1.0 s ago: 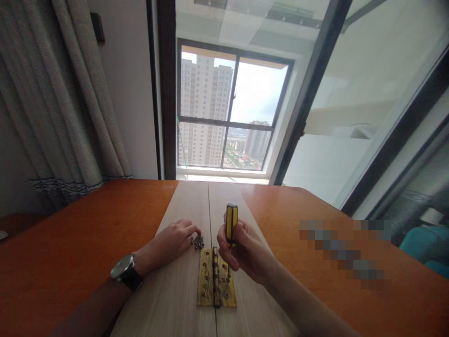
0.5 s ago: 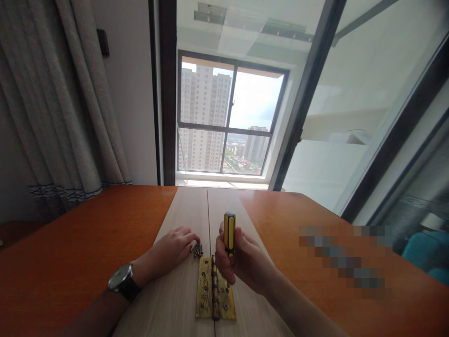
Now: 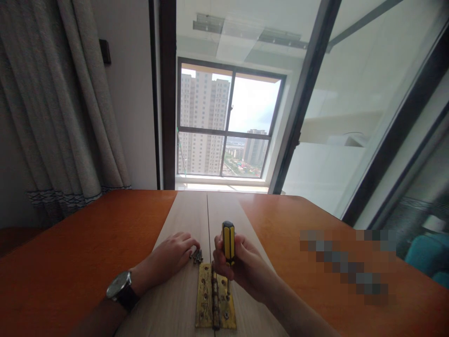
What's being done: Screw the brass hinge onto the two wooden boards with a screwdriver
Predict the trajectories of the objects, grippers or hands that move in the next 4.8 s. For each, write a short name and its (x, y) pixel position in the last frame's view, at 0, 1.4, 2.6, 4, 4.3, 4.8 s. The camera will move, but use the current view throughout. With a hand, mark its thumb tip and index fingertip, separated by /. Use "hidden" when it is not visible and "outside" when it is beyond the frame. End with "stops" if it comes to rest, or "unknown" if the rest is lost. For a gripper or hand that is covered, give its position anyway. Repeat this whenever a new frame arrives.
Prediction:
right hand: (236, 237)/(218, 251) (231, 242)/(215, 248) (230, 236)/(221, 261) (228, 236)/(231, 266) (236, 229)/(224, 251) (242, 251)/(225, 256)

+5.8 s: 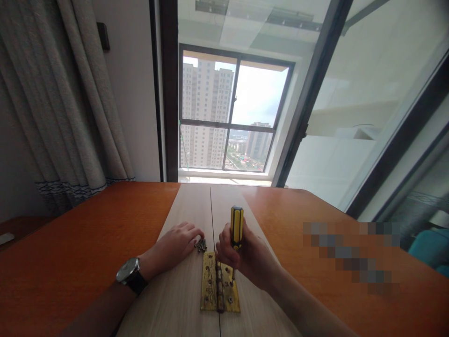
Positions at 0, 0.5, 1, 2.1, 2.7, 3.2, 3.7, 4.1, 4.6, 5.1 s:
left hand: (195, 239)/(202, 244) (195, 240)/(202, 244) (194, 237)/(201, 243) (196, 240)/(204, 237) (196, 241)/(204, 238) (197, 241)/(203, 240) (196, 241)/(204, 239) (195, 240)/(204, 238) (192, 232)/(202, 230) (192, 234)/(202, 230)
right hand: (244, 212)/(228, 245) (241, 217)/(230, 238) (248, 208)/(230, 231) (243, 211)/(224, 233) (239, 213)/(222, 233) (235, 218)/(226, 236) (239, 217)/(226, 222) (238, 223)/(223, 217) (241, 216)/(225, 219) (245, 216)/(227, 221)

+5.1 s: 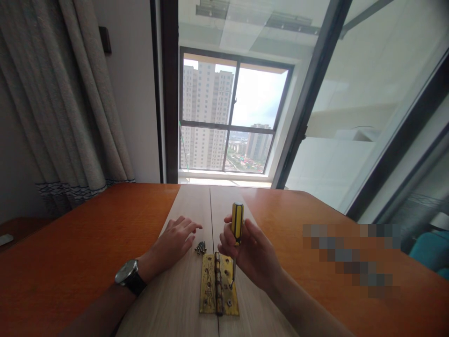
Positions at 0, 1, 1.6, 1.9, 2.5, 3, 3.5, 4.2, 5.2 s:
left hand: (191, 236)/(202, 232) (192, 237)/(203, 232) (193, 236)/(204, 226) (192, 236)/(203, 230) (193, 236)/(203, 231) (197, 231)/(204, 231) (227, 276)/(220, 278) (234, 298)/(229, 288) (234, 293)/(226, 291)
right hand: (244, 218)/(226, 223) (246, 213)/(230, 235) (240, 223)/(229, 230) (241, 222)/(225, 240) (242, 217)/(224, 234) (238, 215)/(228, 230) (252, 208)/(234, 224) (248, 212)/(238, 229) (252, 209)/(239, 226)

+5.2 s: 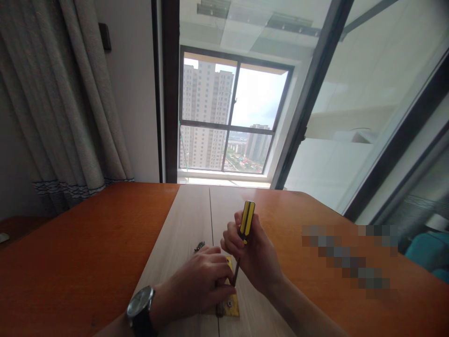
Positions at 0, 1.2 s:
left hand: (234, 294)/(226, 292) (216, 255)/(214, 258)
right hand: (253, 210)/(240, 227) (256, 205)/(246, 217)

